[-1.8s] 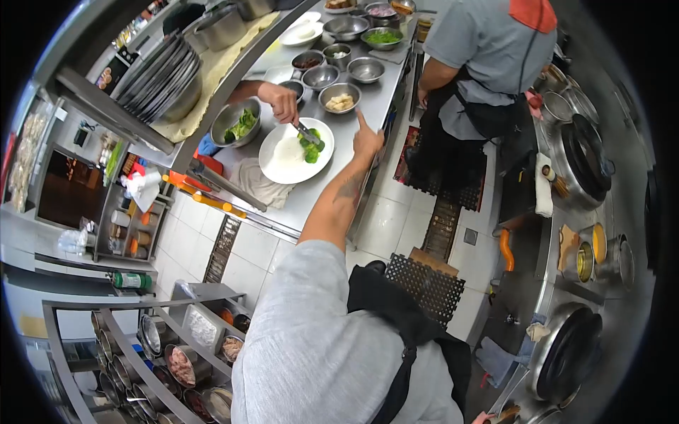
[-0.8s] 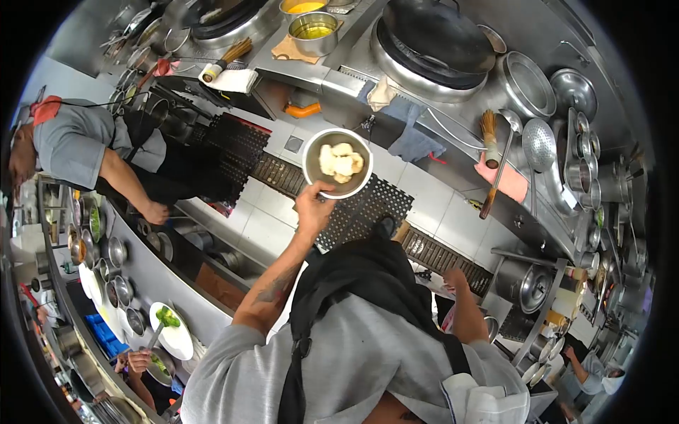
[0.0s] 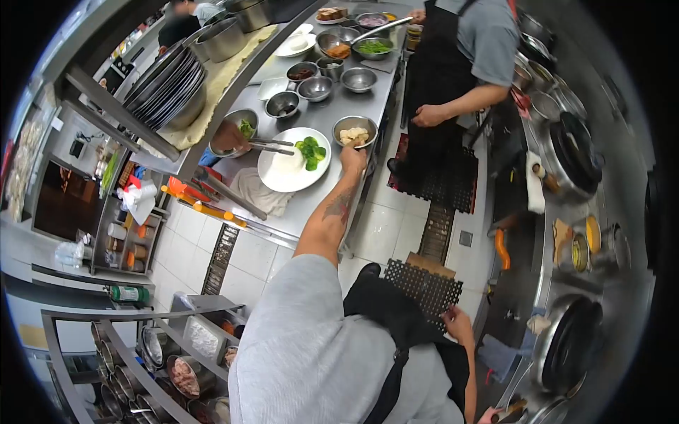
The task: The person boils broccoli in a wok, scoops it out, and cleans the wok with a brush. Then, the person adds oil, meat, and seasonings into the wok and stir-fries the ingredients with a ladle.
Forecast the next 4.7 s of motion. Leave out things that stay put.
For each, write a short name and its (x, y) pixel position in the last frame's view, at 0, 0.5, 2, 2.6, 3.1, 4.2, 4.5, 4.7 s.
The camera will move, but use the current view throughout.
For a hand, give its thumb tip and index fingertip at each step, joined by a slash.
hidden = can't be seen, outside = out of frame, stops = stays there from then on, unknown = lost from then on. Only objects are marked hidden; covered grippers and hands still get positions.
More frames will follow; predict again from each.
steel bowl of pale food chunks: (354, 132) (344, 97) (344, 97) hidden hidden hidden hidden hidden
steel bowl for brown meat: (302, 72) (302, 72) (305, 73) (326, 70) (469, 313) (527, 308) (548, 312) (554, 342)
long steel ladle with wooden handle: hidden hidden hidden hidden outside (598, 309) (593, 360) (574, 389)
left hand: (365, 149)/(360, 142) (399, 264)/(398, 263) (299, 84)/(300, 81) (337, 77)/(324, 81) (450, 320)/(456, 315) (514, 314)/(518, 308) (538, 314)/(543, 310) (547, 337)/(553, 336)
right hand: (444, 315)/(450, 307) (420, 298)/(426, 294) (456, 334)/(452, 341) (442, 313)/(442, 310) (495, 404)/(497, 414) (563, 327)/(562, 325) (552, 372)/(555, 371) (531, 395)/(530, 397)

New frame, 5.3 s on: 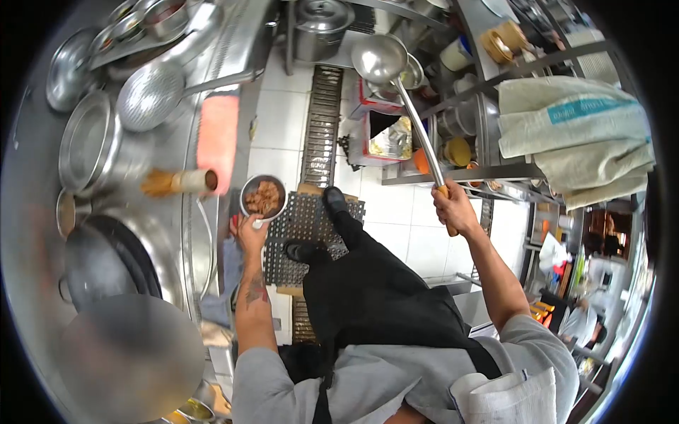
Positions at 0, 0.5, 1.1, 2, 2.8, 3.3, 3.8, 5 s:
steel bowl for brown meat: (263, 197) (317, 179) (352, 82) (97, 306) (122, 395) (399, 415) (470, 368) hidden
long steel ladle with wooden handle: (417, 129) (425, 85) (461, 84) (118, 215) (95, 276) (116, 301) (115, 284) outside
left hand: (268, 223)/(262, 218) (317, 210)/(311, 203) (352, 108)/(344, 101) (108, 317)/(99, 318) (138, 392)/(141, 402) (397, 405)/(402, 404) (442, 373)/(452, 370) (195, 110)/(196, 106)
right hand: (430, 191)/(435, 194) (427, 109)/(428, 112) (472, 119)/(468, 123) (239, 239)/(222, 215) (171, 270)/(155, 252) (145, 265)/(143, 259) (142, 254)/(139, 245) (282, 5)/(273, 5)

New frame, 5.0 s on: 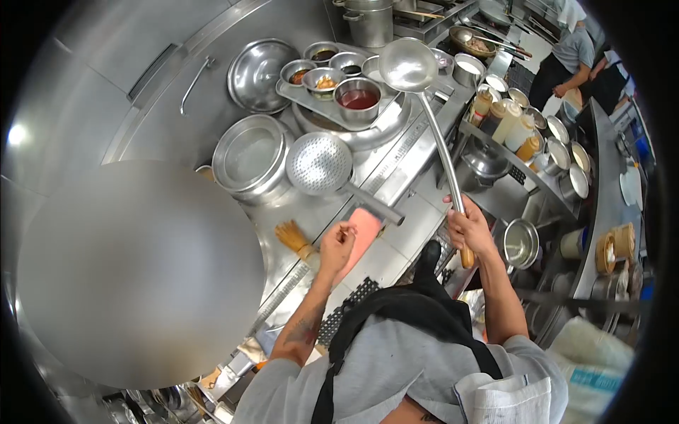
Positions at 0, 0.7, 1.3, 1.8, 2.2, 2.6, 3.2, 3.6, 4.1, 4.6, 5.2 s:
long steel ladle with wooden handle: (440, 151) (463, 77) (507, 56) (524, 74) (517, 68) (513, 68) (452, 48) (401, 46) (416, 46) (329, 76) (227, 181)
steel bowl of golden fried pieces: (324, 81) (325, 78) (449, 81) (440, 73) (446, 70) stops
left hand: (353, 232)/(354, 229) (313, 80)/(310, 90) (445, 83)/(445, 86) (437, 75)/(436, 79) (446, 67)/(444, 64) (438, 58)/(437, 58) (387, 30)/(389, 32) (329, 36)/(329, 37) (321, 73)/(320, 74) (269, 80)/(268, 78) (283, 193)/(279, 195)
right hand: (450, 212)/(445, 203) (492, 121)/(486, 117) (522, 87)/(517, 84) (540, 107)/(537, 104) (535, 99)/(531, 98) (530, 95)/(528, 94) (480, 64)/(474, 66) (437, 59)/(428, 63) (444, 63)/(438, 65) (377, 81)/(367, 86) (268, 177)/(264, 171)

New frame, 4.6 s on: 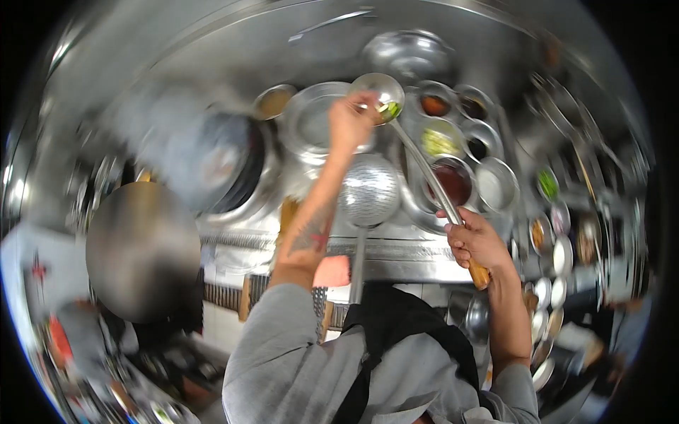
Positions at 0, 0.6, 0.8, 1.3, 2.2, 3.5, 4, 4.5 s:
long steel ladle with wooden handle: (421, 170) (263, 153) (297, 151) (540, 198) (525, 176) (418, 177) (521, 207) (540, 215)
left hand: (378, 105)/(380, 100) (285, 215)/(285, 209) (355, 180)/(367, 178) (511, 286)/(511, 280) (296, 320)/(289, 315) (257, 267)/(253, 265) (251, 270)/(246, 269) (259, 281)/(260, 282)
right hand: (447, 229)/(439, 218) (295, 183)/(299, 173) (352, 199)/(352, 193) (530, 236)/(532, 228) (514, 193)/(514, 204) (415, 225)/(413, 219) (525, 236)/(527, 239) (540, 245)/(541, 254)

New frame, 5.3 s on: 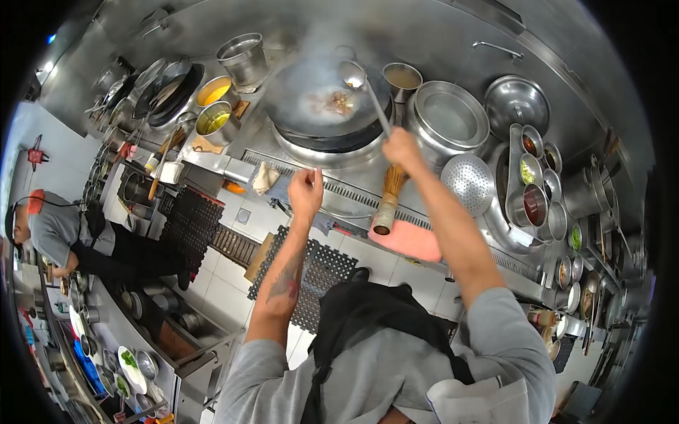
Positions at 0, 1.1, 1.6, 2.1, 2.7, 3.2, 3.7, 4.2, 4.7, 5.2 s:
long steel ladle with wooden handle: (377, 110) (371, 107) (462, 136) (570, 302) (578, 332) (578, 334) (585, 330) (586, 313) (581, 305) (582, 306)
small metal seasoning spoon: hidden hidden hidden (565, 366) (557, 358) (557, 360) (566, 339) (581, 335) (563, 338) (550, 352)
left hand: (318, 173)/(312, 180) (345, 132)/(333, 137) (464, 189)/(465, 196) (549, 318)/(544, 321) (568, 340)/(565, 341) (570, 339)/(568, 339) (580, 331)/(579, 332) (579, 317)/(577, 316) (575, 310)/(573, 311) (575, 311)/(572, 312)
right hand: (387, 142)/(391, 138) (376, 148)/(381, 144) (444, 204)/(440, 205) (565, 369)/(565, 369) (560, 363)/(558, 363) (556, 372)/(555, 368) (566, 350)/(564, 348) (583, 346)/(581, 342) (565, 350)/(564, 348) (554, 362)/(551, 360)

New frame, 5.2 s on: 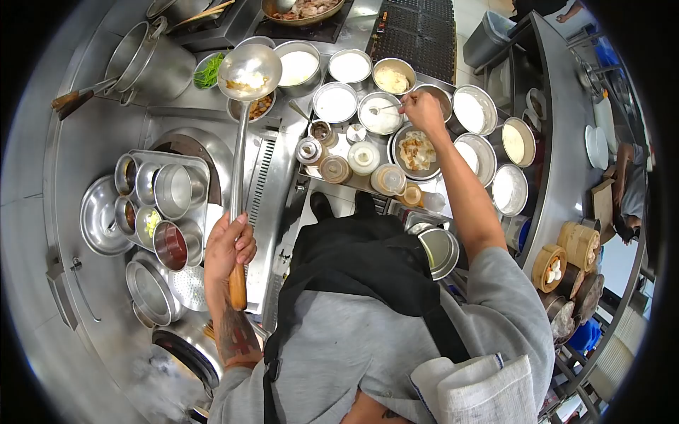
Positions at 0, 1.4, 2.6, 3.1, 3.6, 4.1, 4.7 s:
long steel ladle with wooden handle: (239, 164) (454, 117) (182, 389) (191, 393) (192, 399) (191, 394) (153, 388)
small metal seasoning spoon: (384, 108) (401, 123) hidden hidden hidden hidden hidden
squeeze bottle of dark sauce: (311, 152) (304, 151) (256, 423) outside (205, 415) (217, 418) outside
left hand: (242, 214)/(246, 220) (316, 165)/(302, 141) outside outside (208, 416)/(204, 420) (215, 421)/(215, 422) outside
right hand: (407, 100)/(404, 102) (461, 162)/(449, 144) (195, 389)/(185, 380) (198, 392)/(201, 391) (204, 398)/(206, 394) (205, 393)/(200, 386) (160, 388)/(161, 387)

